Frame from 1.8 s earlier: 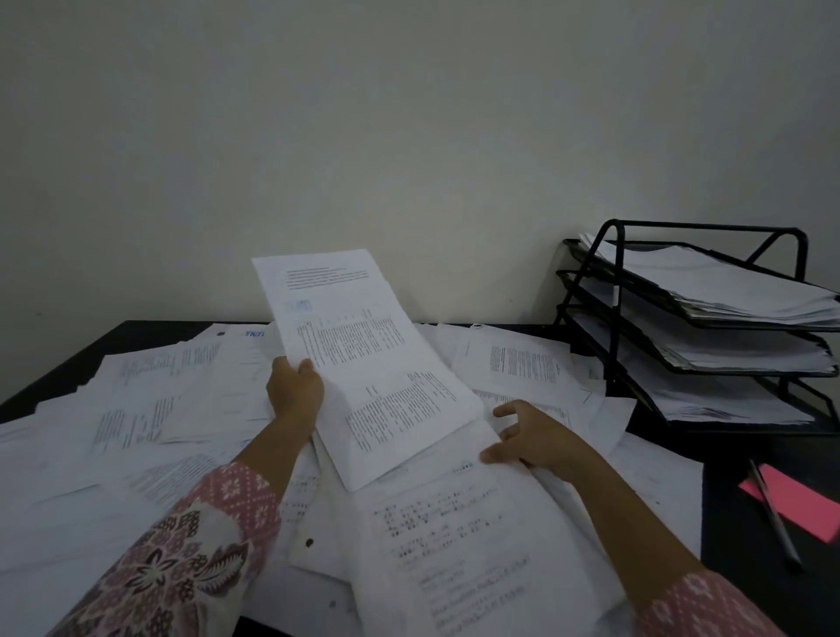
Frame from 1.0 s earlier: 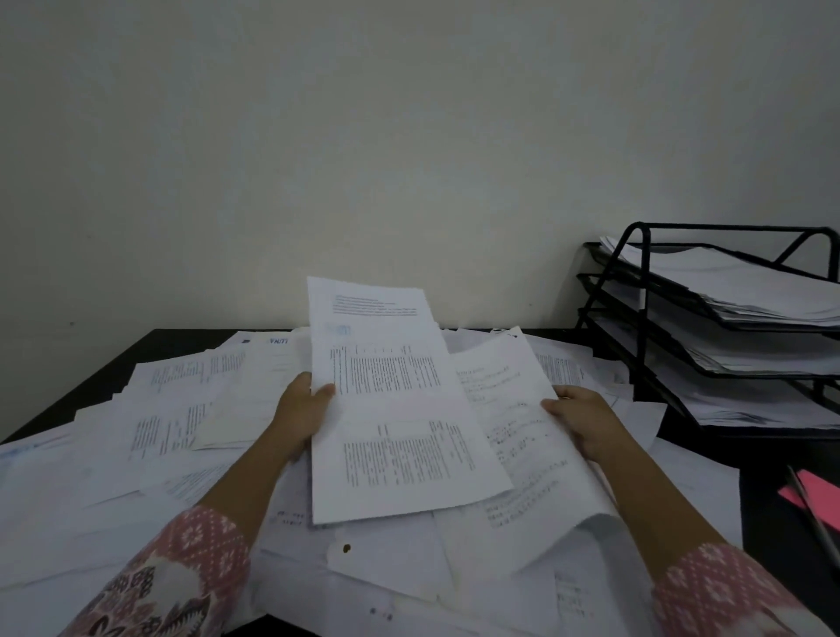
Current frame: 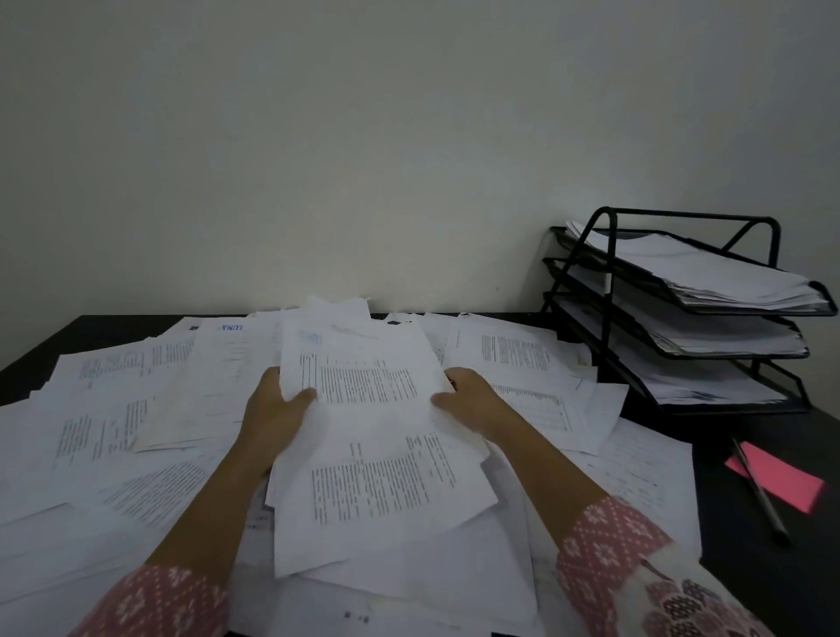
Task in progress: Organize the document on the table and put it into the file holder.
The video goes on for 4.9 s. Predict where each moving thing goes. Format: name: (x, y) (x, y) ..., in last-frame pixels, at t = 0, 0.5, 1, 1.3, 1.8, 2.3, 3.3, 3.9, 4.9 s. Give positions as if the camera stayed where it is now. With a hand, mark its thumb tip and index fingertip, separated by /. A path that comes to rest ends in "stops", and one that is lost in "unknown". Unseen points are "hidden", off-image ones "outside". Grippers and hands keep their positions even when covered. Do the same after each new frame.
stack of printed papers with two text blocks: (370, 433) (355, 409) (329, 403) (315, 406) (329, 415) (375, 427) (487, 297) (505, 325) (513, 310)
left hand: (313, 385)/(293, 367) (294, 383)/(272, 359) (267, 384)/(243, 365) (256, 380)/(231, 361) (269, 388)/(243, 366) (306, 392)/(290, 369) (424, 271)/(399, 255) (435, 276)/(430, 273) (441, 238)/(430, 236)
right hand: (433, 392)/(432, 396) (510, 408)/(565, 395) (565, 413)/(577, 410) (549, 398)/(558, 402) (464, 441)/(506, 431) (492, 399)/(486, 385) (557, 281)/(562, 258) (580, 278)/(592, 262) (610, 237)/(615, 224)

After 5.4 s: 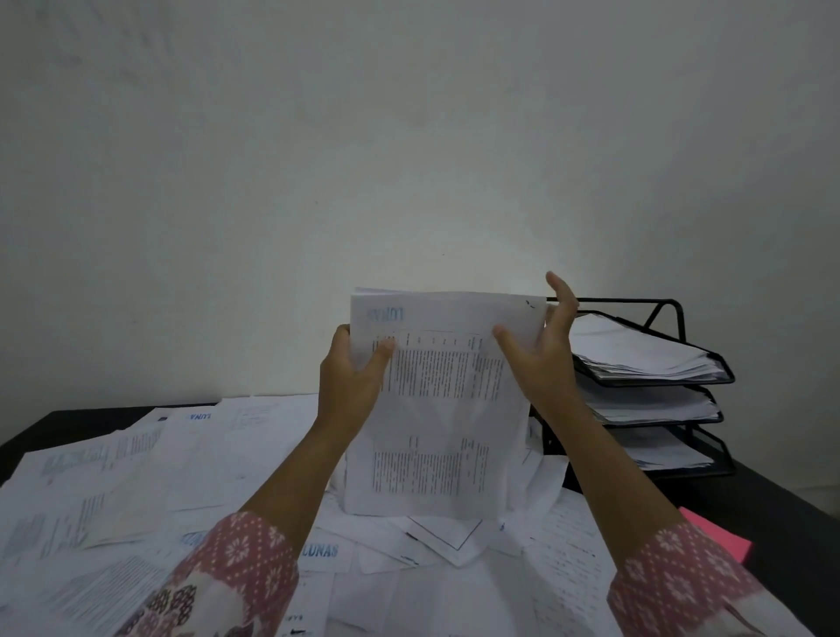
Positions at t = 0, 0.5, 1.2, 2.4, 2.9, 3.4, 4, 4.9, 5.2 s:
stack of printed papers with two text blocks: (437, 407) (465, 383) (516, 485) (650, 422) (630, 403) (623, 401) stops
stack of papers with blue-bordered worksheet: hidden hidden hidden (446, 471) (446, 471) (446, 471) (446, 471) (447, 469) (413, 447)
left hand: (383, 333)/(369, 330) (400, 366)/(384, 356) (446, 462)/(449, 458) (597, 412)/(578, 411) (594, 412)/(572, 400) (592, 418)/(560, 424) (375, 478)/(371, 460) (389, 469)/(371, 460) (358, 434)/(356, 431)
right hand: (498, 323)/(548, 271) (536, 345)/(533, 333) (600, 439)/(594, 440) (702, 447)/(698, 445) (679, 404)/(688, 396) (668, 403)/(684, 397) (440, 454)/(442, 447) (407, 476)/(420, 460) (450, 455)/(477, 439)

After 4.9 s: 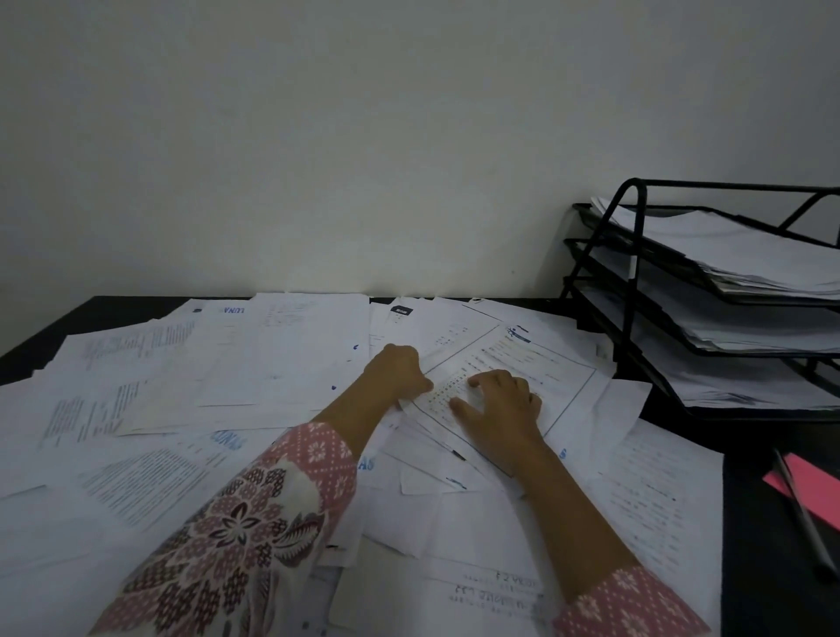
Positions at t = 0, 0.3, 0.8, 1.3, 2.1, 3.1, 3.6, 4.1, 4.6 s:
stack of papers with blue-bordered worksheet: (499, 387) (461, 361) (375, 338) (355, 324) (418, 370) (465, 359) (434, 367) (391, 380) (374, 356)
left hand: (432, 381)/(412, 370) (398, 342)/(396, 338) (303, 367)/(307, 359) (282, 363)/(287, 356) (334, 384)/(336, 372) (264, 372)/(208, 367) (278, 408)/(269, 405) (300, 380)/(308, 383) (307, 375)/(303, 337)
right hand: (453, 392)/(468, 375) (504, 373)/(538, 357) (457, 398)/(531, 386) (489, 399)/(512, 399) (508, 345)/(517, 381) (520, 385)/(521, 374) (493, 382)/(495, 369) (458, 376)/(456, 366) (430, 352)/(447, 357)

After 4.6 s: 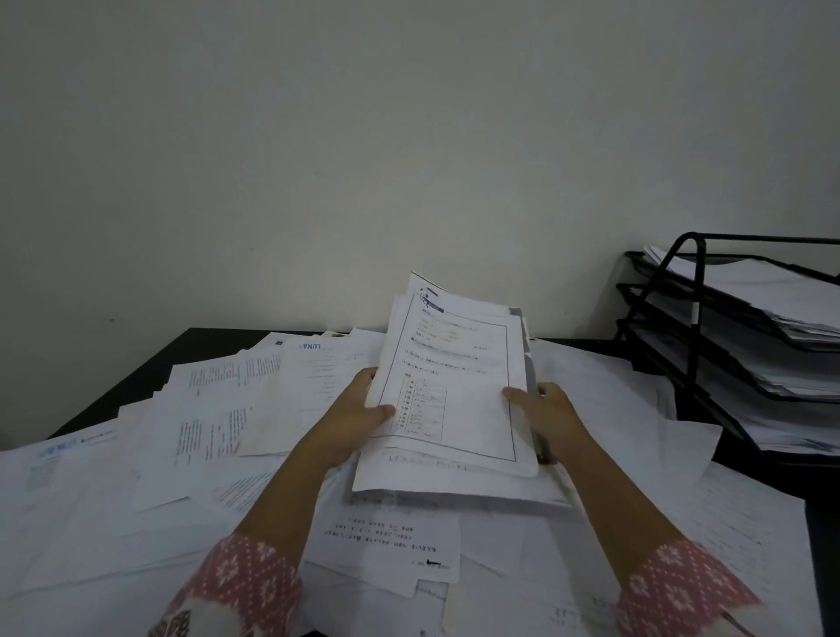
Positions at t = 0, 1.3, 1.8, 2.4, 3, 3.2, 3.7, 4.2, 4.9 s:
stack of papers with blue-bordered worksheet: (453, 387) (454, 379) (430, 406) (452, 305) (458, 339) (463, 353) (470, 348) (469, 351) (527, 331)
left hand: (396, 403)/(390, 368) (341, 405)/(314, 405) (378, 417)/(359, 409) (385, 357)/(376, 327) (385, 288)/(386, 279) (394, 284)/(381, 281) (388, 278)/(377, 275) (395, 292)/(395, 292) (449, 273)/(435, 257)
right hand: (505, 386)/(517, 391) (508, 406)/(511, 391) (483, 413)/(489, 399) (506, 341)/(515, 324) (534, 303)/(536, 302) (544, 293)/(551, 289) (563, 282)/(563, 281) (547, 291)/(548, 289) (610, 291)/(616, 280)

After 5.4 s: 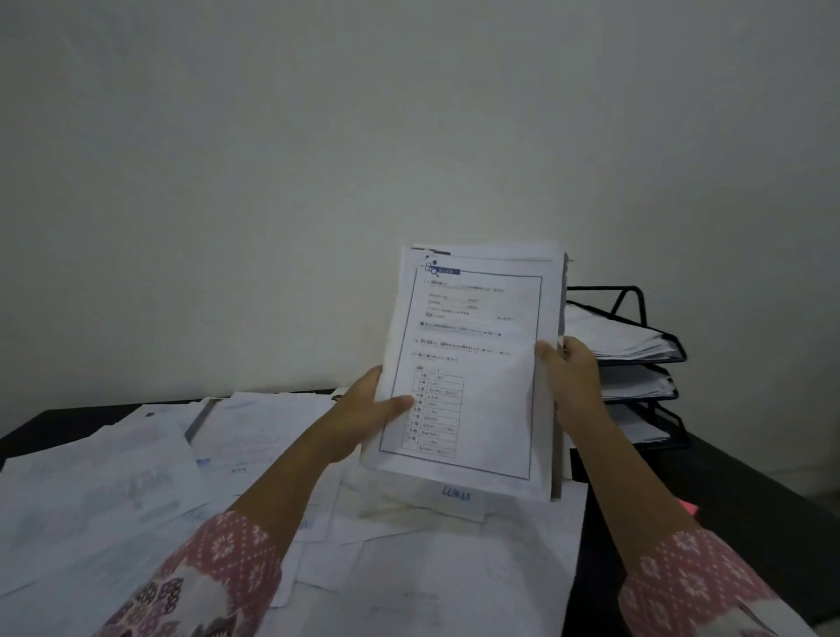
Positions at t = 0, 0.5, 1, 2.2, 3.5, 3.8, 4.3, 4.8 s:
stack of papers with blue-bordered worksheet: (472, 368) (571, 367) (590, 338) (572, 326) stops
stack of handwritten papers stamped LUNAS: (427, 479) (427, 479) (427, 479) (427, 479) (440, 455) (428, 450) (413, 467) (417, 464)
left hand: (414, 396)/(408, 372) (499, 388)/(511, 381) (517, 361)/(534, 354) (560, 357)/(535, 330) (379, 459)/(365, 442) (365, 458)/(360, 446) (357, 462)/(348, 449) (359, 467)/(349, 447)
right hand: (539, 342)/(538, 350) (630, 382)/(629, 380) (658, 356)/(656, 363) (626, 339)/(634, 336) (462, 454)/(488, 447) (477, 446)/(482, 427) (435, 461)/(472, 431) (457, 455)/(471, 451)

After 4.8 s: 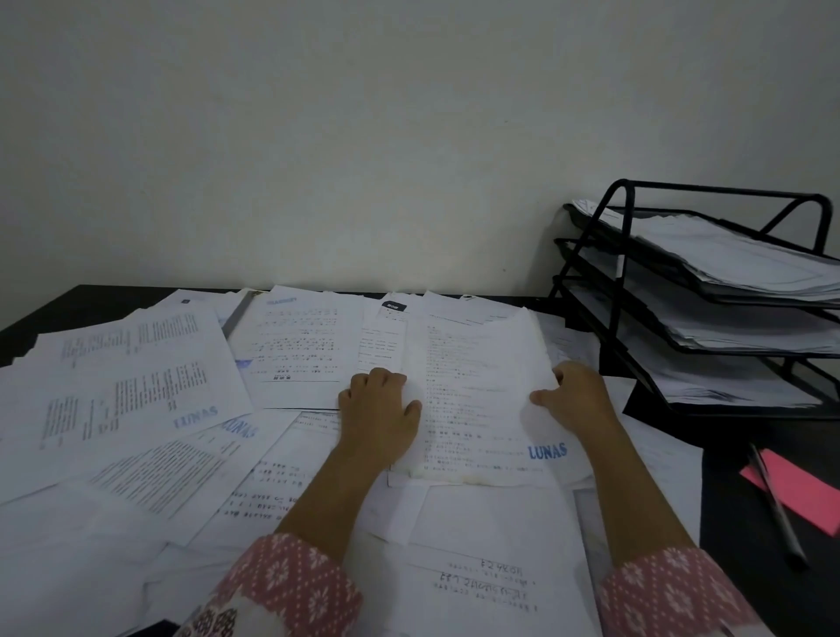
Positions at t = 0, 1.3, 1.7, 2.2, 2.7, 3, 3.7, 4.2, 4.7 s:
stack of handwritten papers stamped LUNAS: (483, 397) (421, 334) (417, 336) (424, 335) (425, 337) (441, 335) (451, 337) (403, 367) (387, 332)
printed sheet stamped LUNAS: (129, 394) (129, 394) (135, 382) (214, 374) (211, 371) (271, 368) (335, 374) (302, 396) hidden
left hand: (415, 393)/(402, 367) (328, 338)/(336, 345) (273, 376)/(248, 372) (196, 371)/(135, 360) (128, 365)/(103, 356) (206, 339)/(201, 342) (317, 355)/(277, 345) (296, 353)/(285, 374) (328, 339)/(315, 301)
right hand: (530, 391)/(547, 387) (490, 376)/(481, 367) (481, 376)/(477, 361) (482, 375)/(481, 364) (484, 373)/(485, 360) (498, 376)/(497, 364) (511, 371)/(509, 359) (471, 382)/(471, 368) (452, 358)/(466, 355)

